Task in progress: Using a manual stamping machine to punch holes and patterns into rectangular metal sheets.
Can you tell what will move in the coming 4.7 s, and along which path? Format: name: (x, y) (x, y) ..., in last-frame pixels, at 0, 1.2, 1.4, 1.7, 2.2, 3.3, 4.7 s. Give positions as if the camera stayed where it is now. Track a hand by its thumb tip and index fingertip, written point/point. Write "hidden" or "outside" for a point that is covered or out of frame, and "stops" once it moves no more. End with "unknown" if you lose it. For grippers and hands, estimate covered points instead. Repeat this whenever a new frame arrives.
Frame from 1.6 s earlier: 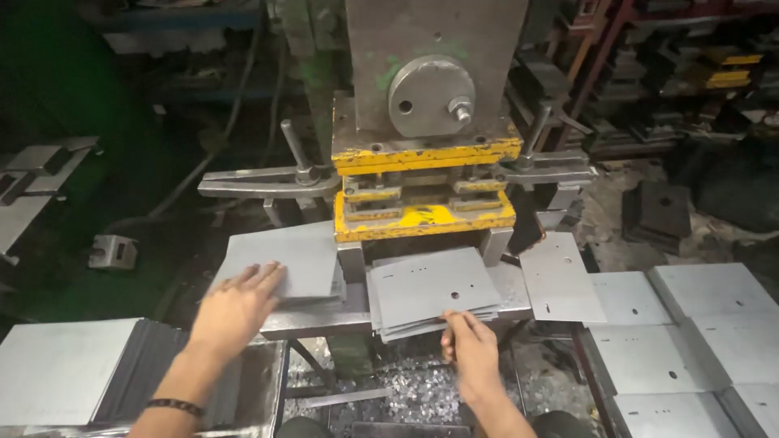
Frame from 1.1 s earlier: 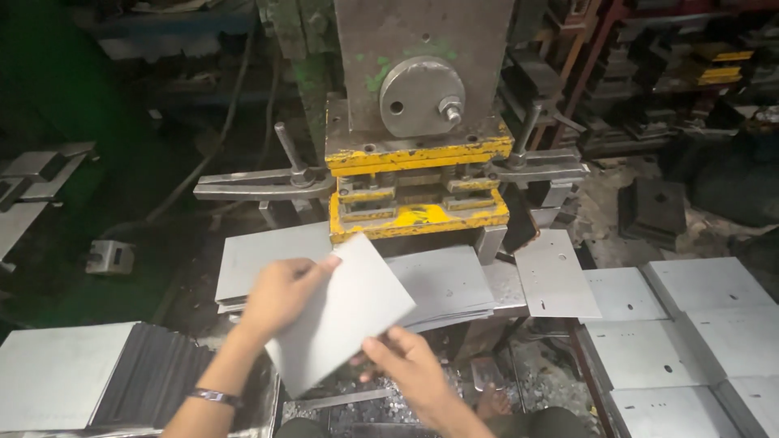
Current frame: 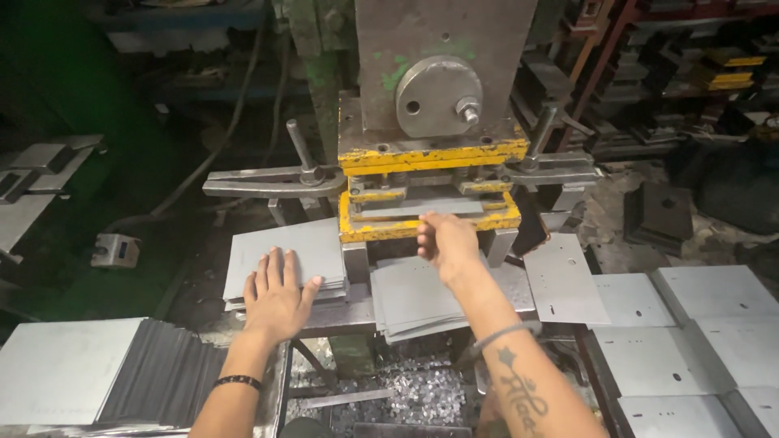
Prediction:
grey rectangular metal sheet: (421, 208) (424, 204) (424, 206) (420, 201) (426, 233) (420, 291) (420, 291)
grey rectangular metal sheet: (285, 255) (285, 255) (285, 255) (285, 255) (285, 255) (389, 315) (416, 203)
left hand: (316, 279)/(285, 251) (315, 278)/(283, 251) (314, 279)/(283, 251) (314, 279)/(284, 251) (314, 277)/(282, 248) (355, 279)/(340, 278) (335, 302)/(297, 253)
right hand: (430, 214)/(425, 218) (432, 200)/(427, 204) (434, 200)/(428, 205) (429, 193)/(427, 193) (434, 259)/(437, 263) (404, 338)/(394, 332) (417, 203)/(416, 207)

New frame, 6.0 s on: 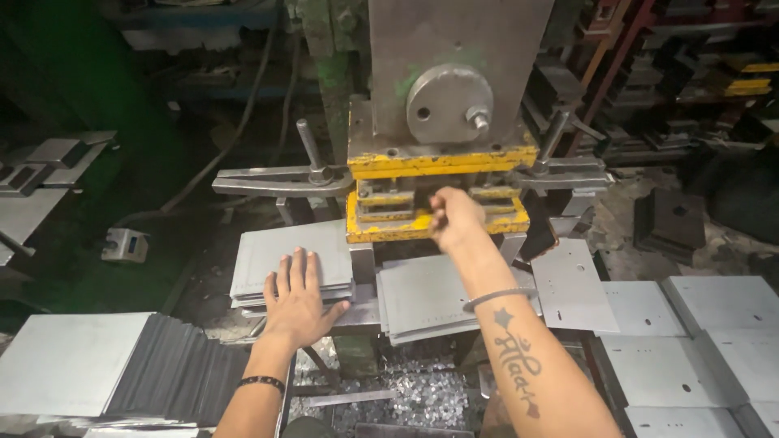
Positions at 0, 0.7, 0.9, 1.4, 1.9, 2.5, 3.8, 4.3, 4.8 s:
grey rectangular metal sheet: (428, 206) (452, 296) (422, 302) stops
grey rectangular metal sheet: (291, 257) (295, 258) (285, 261) (276, 255) (300, 280) (441, 268) (436, 207) stops
left hand: (345, 303)/(307, 251) (316, 298)/(309, 259) (303, 291)/(301, 262) (282, 259)/(280, 254) (306, 244)/(281, 248) (325, 266)/(299, 246) (337, 313)/(294, 252) stops
right hand: (439, 197)/(439, 196) (456, 323)/(452, 332) (456, 327)/(453, 347) (432, 342)/(425, 360) (419, 350)/(411, 359) (462, 299)/(452, 301) (436, 202)/(436, 207) stops

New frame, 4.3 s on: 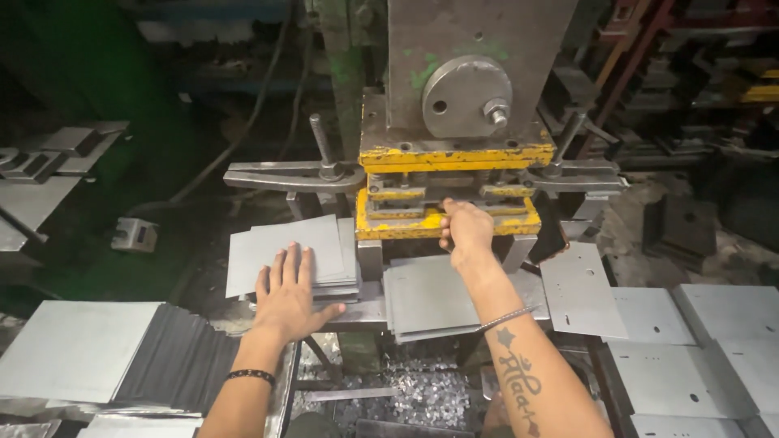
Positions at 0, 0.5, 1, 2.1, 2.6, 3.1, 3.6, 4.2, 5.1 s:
grey rectangular metal sheet: (443, 204) (444, 204) (445, 207) (458, 296) (454, 302) stops
grey rectangular metal sheet: (296, 249) (296, 249) (296, 249) (288, 265) (370, 321) (450, 232) (442, 206) stops
left hand: (341, 310)/(302, 248) (341, 310)/(303, 248) (340, 311)/(302, 247) (303, 297)/(303, 260) (387, 258)/(357, 266) (355, 291)/(315, 244) (357, 306)/(314, 243) stops
right hand: (447, 200)/(444, 206) (448, 202)/(443, 210) (449, 203)/(442, 211) (464, 326)/(456, 337) (401, 349)/(387, 348) (469, 247)/(465, 250) (435, 209)/(434, 211) (444, 203)/(443, 211) (447, 203)/(443, 204)

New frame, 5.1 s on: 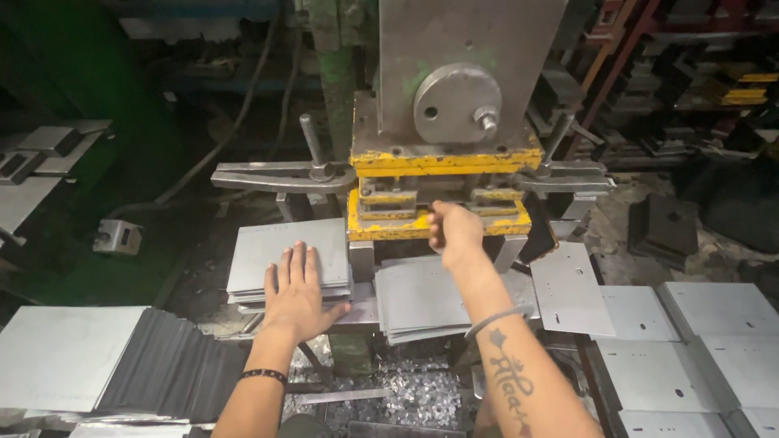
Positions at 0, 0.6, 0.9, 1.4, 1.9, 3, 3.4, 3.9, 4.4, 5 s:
grey rectangular metal sheet: (433, 206) (453, 275) (457, 298) (441, 297) stops
grey rectangular metal sheet: (288, 254) (288, 254) (291, 264) (276, 255) (275, 243) (434, 207) stops
left hand: (345, 309)/(304, 246) (337, 300)/(304, 246) (310, 298)/(303, 259) (277, 251)/(274, 250) (246, 199)/(247, 208) (338, 313)/(301, 248) stops
right hand: (438, 202)/(434, 203) (455, 316)/(454, 322) (461, 323)/(457, 347) (453, 340)/(448, 364) (429, 339)/(418, 351) (429, 213)/(425, 216) (426, 204)/(424, 206) (432, 200)/(431, 211) (432, 202)/(431, 213) (438, 191)/(437, 193)

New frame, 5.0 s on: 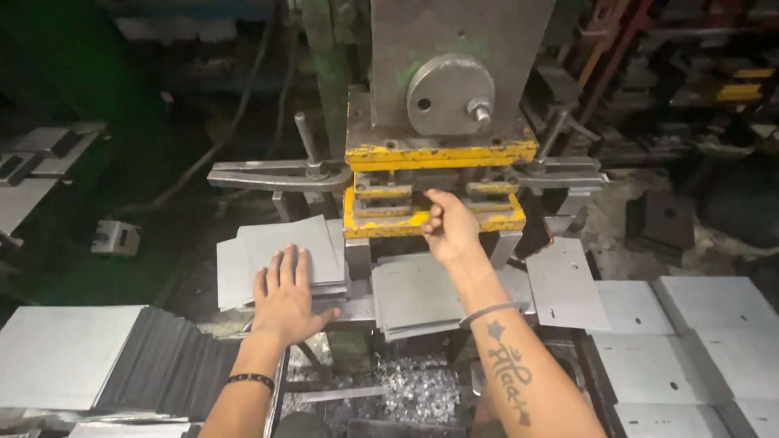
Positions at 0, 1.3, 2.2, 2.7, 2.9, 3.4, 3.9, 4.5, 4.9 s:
grey rectangular metal sheet: (426, 201) (424, 294) (424, 294) (424, 294) (424, 294) (424, 294) (424, 294) (424, 294) hidden
grey rectangular metal sheet: (286, 249) (283, 273) (441, 237) (426, 204) (425, 200) (429, 202) (427, 203) (425, 203) (443, 277)
left hand: (334, 314)/(297, 248) (309, 311)/(307, 283) (326, 278)/(293, 245) (329, 308)/(290, 247) (328, 307)/(289, 248) (330, 307)/(291, 248) (329, 307)/(290, 248) (330, 308)/(290, 249) (319, 300)/(290, 250)
right hand: (434, 190)/(434, 192) (444, 340)/(443, 364) (451, 257)/(447, 261) (422, 201)/(418, 201) (424, 200)/(422, 201) (433, 199)/(427, 208) (432, 200)/(426, 206) (435, 196)/(440, 200) (452, 315)/(446, 320)

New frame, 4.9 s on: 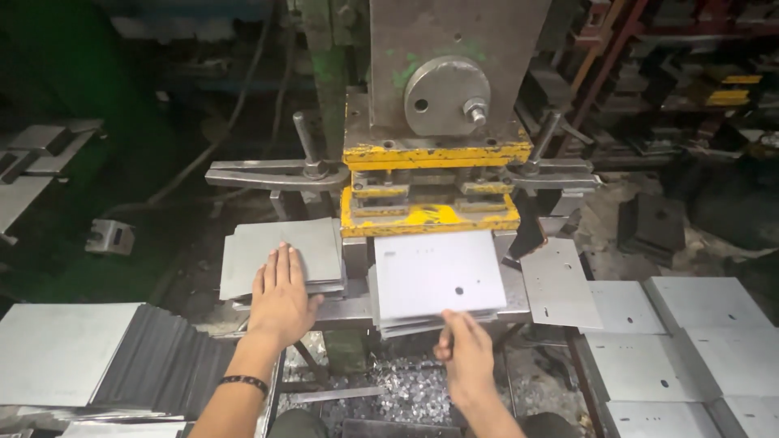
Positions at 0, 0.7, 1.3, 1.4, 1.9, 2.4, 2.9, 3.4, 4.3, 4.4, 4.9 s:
grey rectangular metal sheet: (439, 274) (420, 286) (420, 286) (420, 286) (420, 286) (420, 286) (420, 286) (420, 286) hidden hidden hidden
grey rectangular metal sheet: (284, 253) (350, 315) (424, 213) (423, 209) (422, 203) (421, 202) (420, 203) (417, 199) (431, 284) stops
grey rectangular metal sheet: hidden (281, 253) (281, 253) (281, 253) (281, 253) (281, 253) (281, 253) (281, 253) (279, 259) (272, 257) (271, 270)
left hand: (317, 299)/(288, 249) (348, 260)/(338, 263) (331, 300)/(293, 247) (332, 305)/(292, 247) (335, 310)/(292, 246) (333, 309)/(292, 247) (333, 310)/(292, 247) (334, 309)/(290, 248) (296, 298)/(288, 263) (282, 290)/(287, 259) (300, 296)/(294, 279)
right hand: (449, 313)/(443, 318) (369, 342)/(358, 328) (438, 222)/(432, 224) (435, 226)/(430, 227) (424, 200)/(421, 202) (427, 199)/(420, 202) (426, 201)/(419, 205) (426, 189)/(427, 190) (445, 310)/(440, 332) (446, 315)/(440, 336) (446, 329)/(439, 349)

